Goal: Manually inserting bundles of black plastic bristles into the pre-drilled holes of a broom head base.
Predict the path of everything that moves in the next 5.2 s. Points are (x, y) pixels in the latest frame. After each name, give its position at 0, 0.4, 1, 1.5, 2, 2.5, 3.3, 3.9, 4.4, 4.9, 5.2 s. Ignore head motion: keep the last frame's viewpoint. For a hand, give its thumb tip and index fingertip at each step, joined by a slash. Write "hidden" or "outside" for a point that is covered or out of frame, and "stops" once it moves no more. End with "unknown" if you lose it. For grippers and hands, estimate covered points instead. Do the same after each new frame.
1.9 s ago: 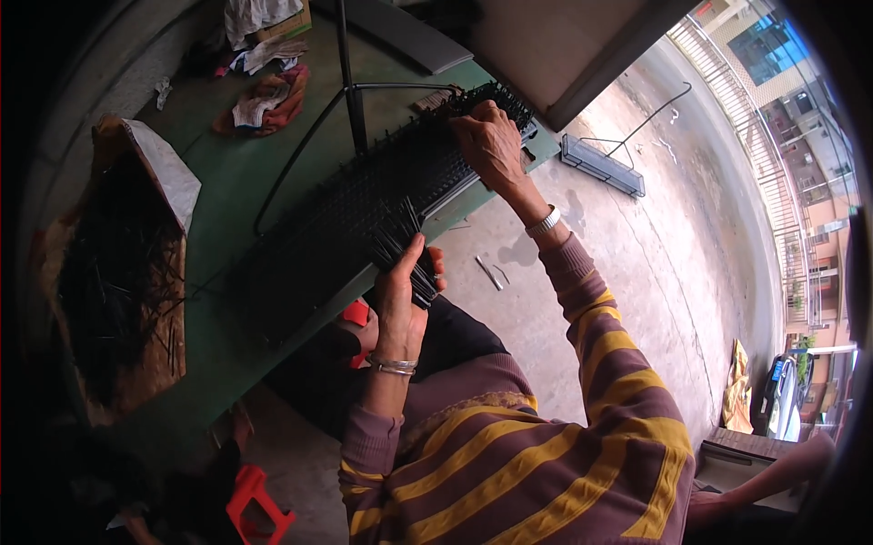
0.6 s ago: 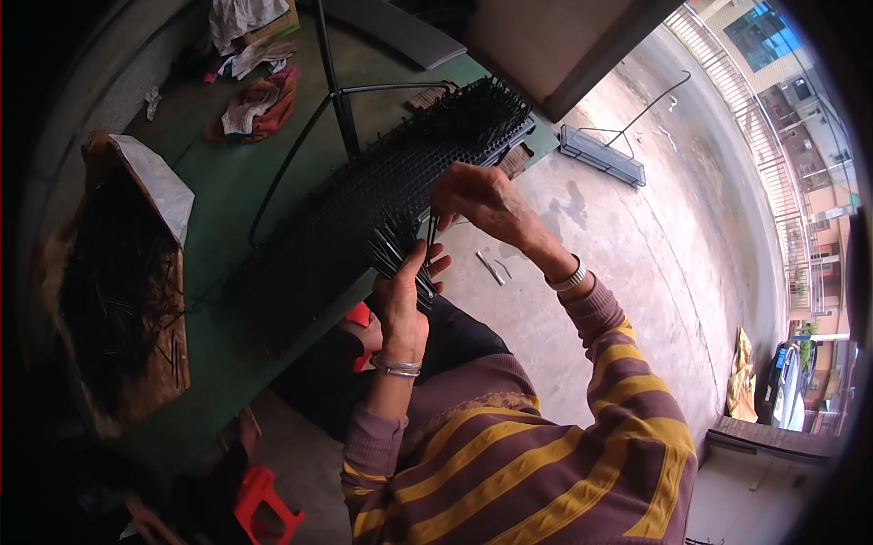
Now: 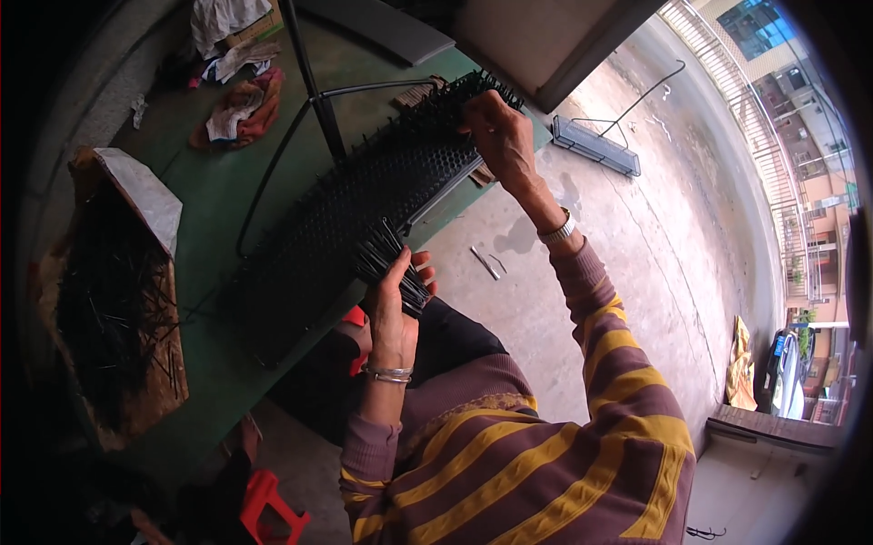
left hand: (404, 249)/(408, 248) (407, 247)/(413, 249) (410, 251)/(415, 251) (415, 249)/(421, 252) (418, 249)/(423, 251) (429, 255)/(431, 251) (410, 249)/(416, 250) (414, 245)/(422, 248) (421, 247)/(426, 250) (425, 250)/(428, 249) (414, 251)/(422, 248)
right hand: (471, 110)/(471, 109) (466, 111)/(466, 111) (462, 110)/(460, 113) (451, 122)/(447, 118) (434, 179)/(430, 162) (440, 215)/(436, 219) (487, 125)/(485, 124) (469, 125)/(464, 123) (463, 126)/(459, 117) (432, 221)/(426, 221) (504, 134)/(502, 130)

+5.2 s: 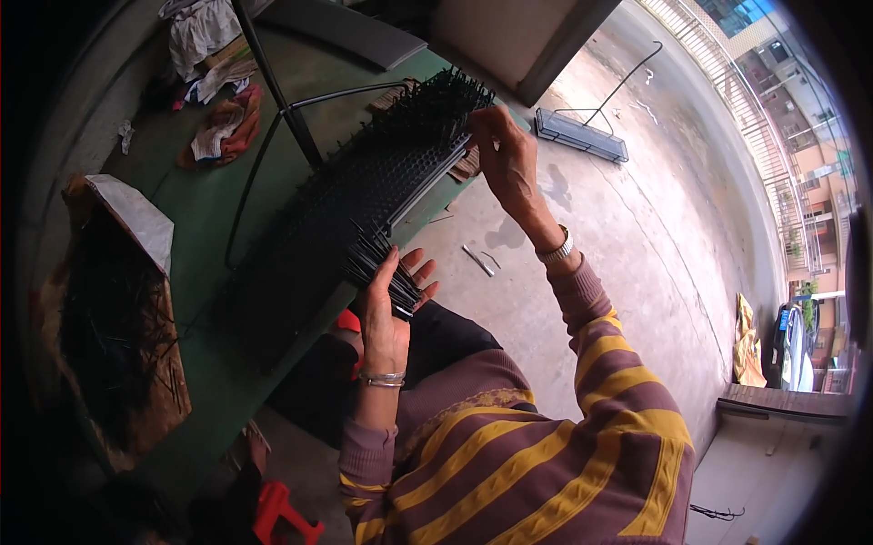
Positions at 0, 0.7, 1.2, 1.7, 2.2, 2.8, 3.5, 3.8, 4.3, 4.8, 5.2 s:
left hand: (394, 250)/(403, 248) (410, 248)/(414, 255) (414, 251)/(415, 249) (406, 246)/(413, 252) (409, 248)/(414, 250) (391, 251)/(398, 246) stops
right hand: (474, 127)/(471, 124) (447, 130)/(447, 120) (425, 210)/(424, 210) (469, 119)/(471, 118) (445, 140)/(447, 129) (399, 215)/(407, 221) (400, 127)/(403, 124) (398, 122)/(403, 122) (392, 117)/(398, 117) (379, 116)/(382, 117) (385, 123)/(385, 121)

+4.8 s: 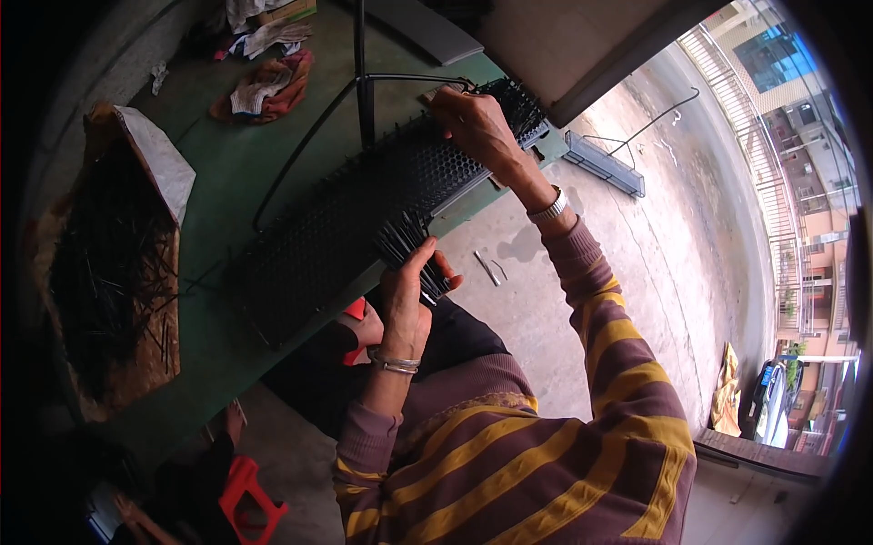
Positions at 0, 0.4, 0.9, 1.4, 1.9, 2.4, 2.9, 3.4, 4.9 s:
left hand: (430, 238)/(433, 250) (432, 240)/(435, 247) (440, 239)/(443, 245) (447, 239)/(452, 241) (443, 236)/(451, 239) (441, 233)/(446, 231) stops
right hand: (441, 108)/(444, 110) (445, 116)/(445, 115) (444, 131)/(441, 117) (443, 201)/(439, 199) (449, 203)/(449, 209) (456, 202)/(456, 205) (488, 117)/(490, 120) (473, 111)/(477, 114) (474, 126)/(474, 123)

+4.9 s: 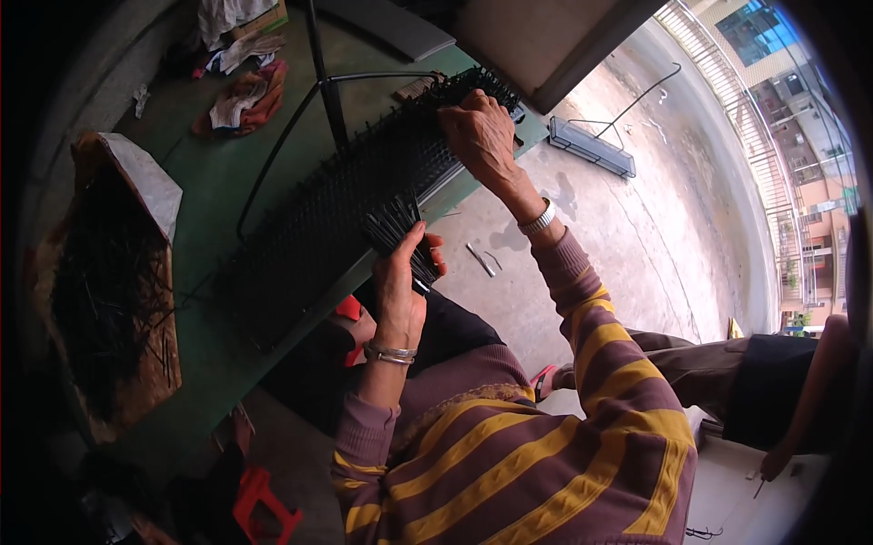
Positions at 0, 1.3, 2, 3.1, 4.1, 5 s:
left hand: (418, 222)/(423, 227) (407, 221)/(414, 221) (414, 225)/(421, 229) (431, 229)/(433, 227) (400, 226)/(410, 224) (405, 231)/(414, 227)
right hand: (445, 117)/(445, 114) (482, 120)/(481, 120) (463, 115)/(459, 115) (428, 201)/(424, 204) (492, 119)/(489, 117) (485, 117)/(483, 115)

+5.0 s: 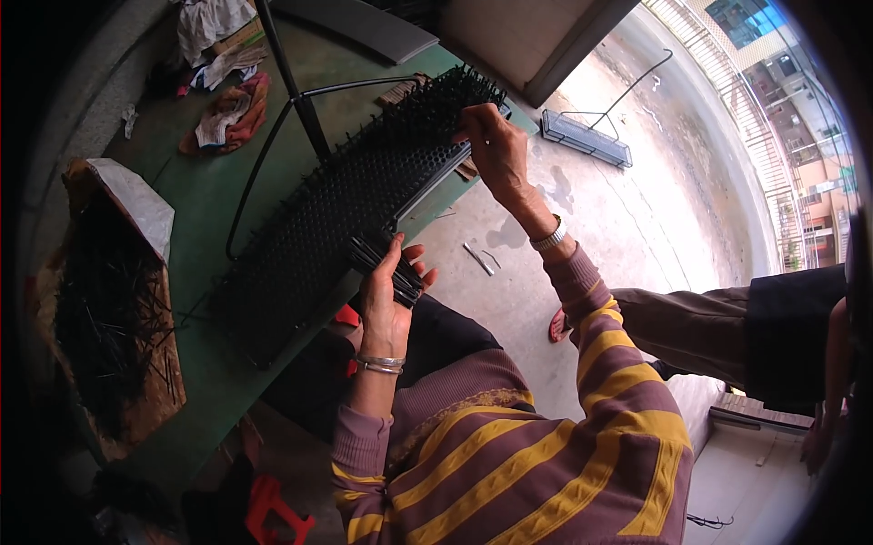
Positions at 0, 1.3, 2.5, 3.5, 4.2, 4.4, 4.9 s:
right hand: (469, 118)/(466, 116) (442, 139)/(438, 120) (470, 119)/(467, 117) (463, 123)/(454, 119) (454, 123)/(449, 119) (448, 121)/(442, 116) (443, 134)/(442, 131)

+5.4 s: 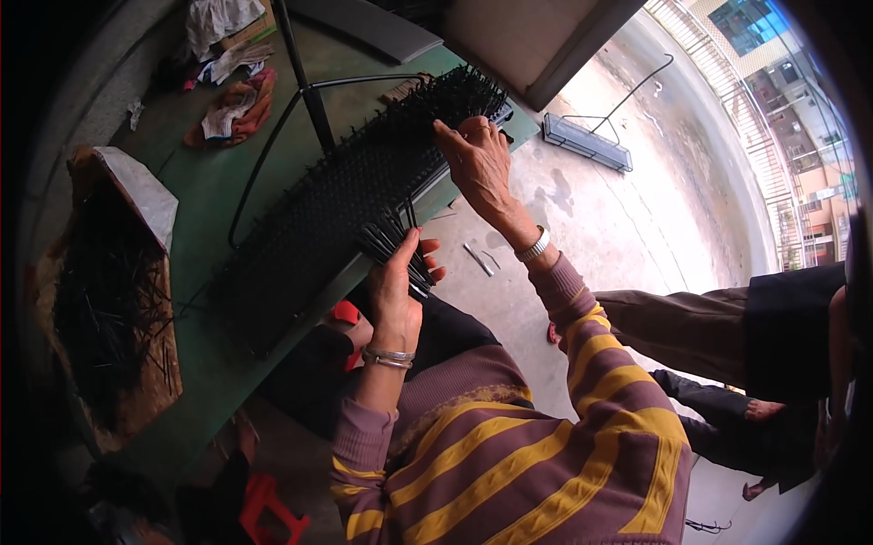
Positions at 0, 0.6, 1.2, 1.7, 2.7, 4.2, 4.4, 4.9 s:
left hand: (413, 229)/(419, 229) (425, 230)/(429, 231) (389, 230)/(398, 225) (389, 231)/(397, 226) (393, 233)/(400, 232) (392, 236)/(397, 232) (395, 235)/(402, 231) (404, 233)/(409, 235)
right hand: (447, 143)/(440, 133) (444, 195)/(441, 195) (470, 113)/(468, 113) (456, 108)/(453, 111) (464, 114)/(460, 115) (451, 128)/(449, 128) (455, 133)/(444, 125) (408, 192)/(399, 181)

